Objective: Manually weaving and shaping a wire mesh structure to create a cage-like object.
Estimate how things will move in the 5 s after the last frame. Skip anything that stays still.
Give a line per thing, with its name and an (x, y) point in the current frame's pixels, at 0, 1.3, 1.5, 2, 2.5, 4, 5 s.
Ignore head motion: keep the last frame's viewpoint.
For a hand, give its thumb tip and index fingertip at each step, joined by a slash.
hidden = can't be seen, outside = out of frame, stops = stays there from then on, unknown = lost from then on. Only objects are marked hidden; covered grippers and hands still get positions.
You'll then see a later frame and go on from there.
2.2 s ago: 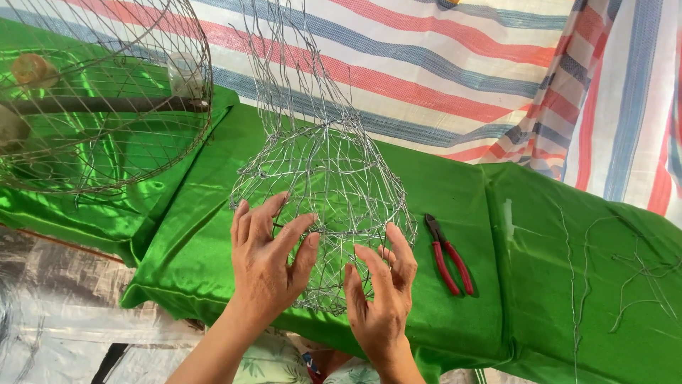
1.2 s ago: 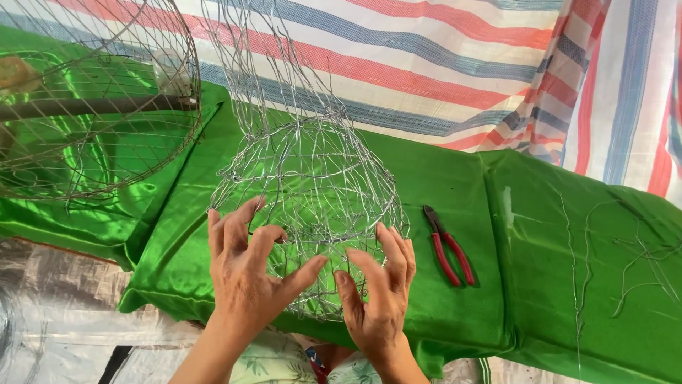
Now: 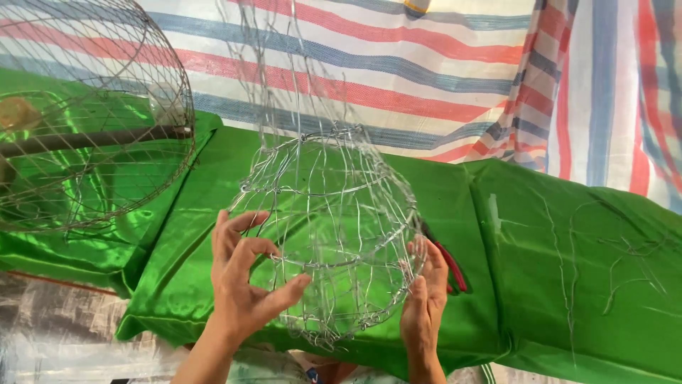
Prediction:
silver woven wire cage frame: (323, 208) (308, 212) (309, 214) (315, 214) (313, 214) (310, 214) (326, 206)
left hand: (303, 275)/(277, 256) (297, 273)/(299, 267) (295, 275)/(302, 265) (301, 275)/(311, 248) (296, 282)/(305, 254) (285, 280)/(297, 257) (236, 241)/(257, 201)
right hand: (418, 277)/(428, 244) (376, 297)/(381, 299) (377, 300)/(383, 303) (375, 305)/(382, 300) (383, 307)/(389, 287) (420, 250)/(432, 219) (385, 274)/(408, 242)

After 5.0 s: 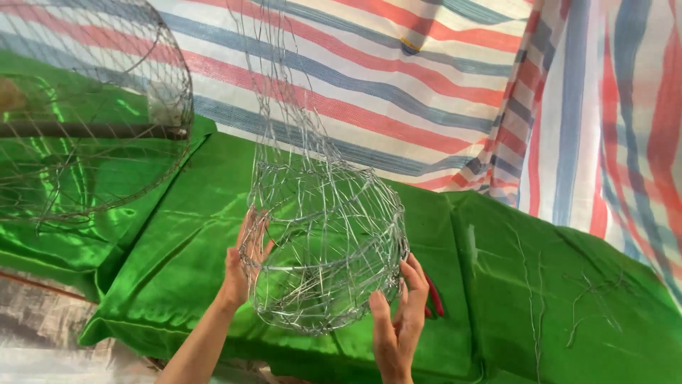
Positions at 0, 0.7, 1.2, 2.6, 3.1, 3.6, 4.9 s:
silver woven wire cage frame: (323, 222) (308, 213) (311, 217) (335, 224) (341, 222) stops
left hand: (230, 249)/(252, 210) (224, 245)/(246, 220) (231, 245)/(253, 220) (247, 255)/(243, 232) (348, 305)/(343, 271) (344, 299)/(349, 278) (339, 299)/(333, 303)
right hand: (377, 294)/(400, 264) (369, 279)/(396, 251) (363, 288)/(390, 261) (375, 327)/(404, 294) (373, 330)/(404, 296) (375, 322)/(391, 305) (381, 300)/(379, 281)

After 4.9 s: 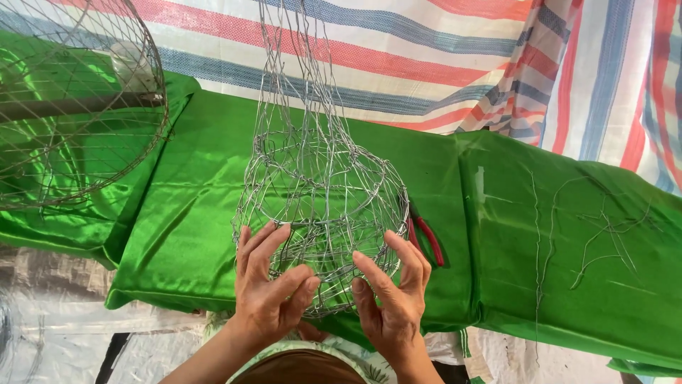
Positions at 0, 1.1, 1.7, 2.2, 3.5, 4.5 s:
silver woven wire cage frame: (318, 197) (319, 193) (292, 204) (294, 218) (290, 193) (287, 195)
left hand: (314, 279)/(310, 280) (281, 270)/(286, 267) (303, 255)/(286, 224) (307, 260)/(291, 236) (319, 282)/(302, 250) (308, 277)/(299, 249)
right hand: (358, 276)/(355, 258) (387, 261)/(390, 236) (339, 280)/(349, 260) (335, 296)/(347, 279) (333, 280)/(350, 252) (351, 264)/(364, 244)

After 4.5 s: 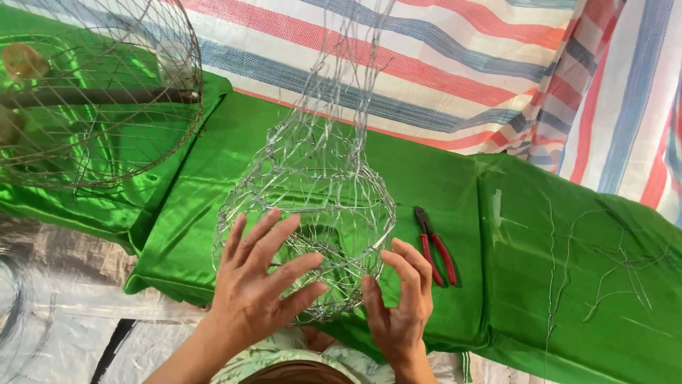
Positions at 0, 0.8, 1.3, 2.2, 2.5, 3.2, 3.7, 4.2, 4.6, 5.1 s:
silver woven wire cage frame: (313, 201) (314, 200) (315, 203) (316, 208) (313, 208) (314, 208) (315, 210) (302, 210) (301, 215) (341, 226)
left hand: (327, 283)/(322, 254) (326, 285)/(322, 264) (318, 291)/(315, 266) (317, 301)/(317, 276) (314, 302)/(313, 279) (313, 306)/(311, 283) (313, 306)/(312, 284) (262, 309)/(213, 236) (197, 281)/(210, 220) (246, 236)/(277, 203)
right hand: (368, 275)/(384, 256) (332, 276)/(326, 264) (361, 272)/(357, 259) (367, 252)/(372, 238) (368, 254)/(364, 242) (375, 257)/(368, 238) (369, 267)/(370, 241) (371, 264)/(385, 225) (376, 281)/(398, 233) (372, 312)/(431, 262)

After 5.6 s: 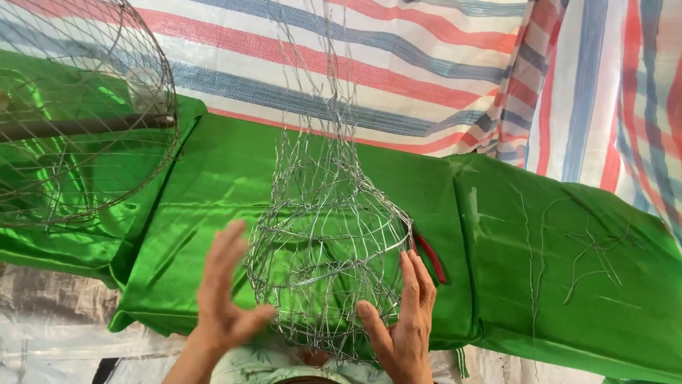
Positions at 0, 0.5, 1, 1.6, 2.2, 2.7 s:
silver woven wire cage frame: (325, 229) (329, 229) (325, 228) (331, 232) (310, 234) (317, 233)
left hand: (278, 309)/(242, 243) (327, 302)/(316, 261) (322, 304)/(313, 264) (299, 297)/(278, 245) (244, 280)/(203, 237) (240, 301)/(211, 230)
right hand: (363, 303)/(403, 256) (365, 298)/(380, 262) (356, 273)/(351, 250) (382, 282)/(404, 234) (391, 278)/(396, 241) (403, 292)/(402, 246)

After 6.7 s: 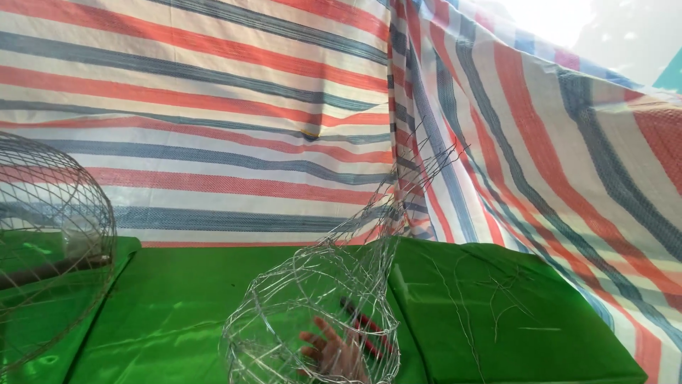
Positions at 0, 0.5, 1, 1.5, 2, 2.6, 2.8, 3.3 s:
silver woven wire cage frame: (322, 299) (319, 304) (277, 314) (257, 320) (240, 326) (237, 332) stops
right hand: (348, 323)/(313, 320) (346, 324)/(315, 317) (333, 345)/(320, 338) (330, 356)/(327, 353) (317, 365)/(316, 366) (314, 365)/(309, 366) stops

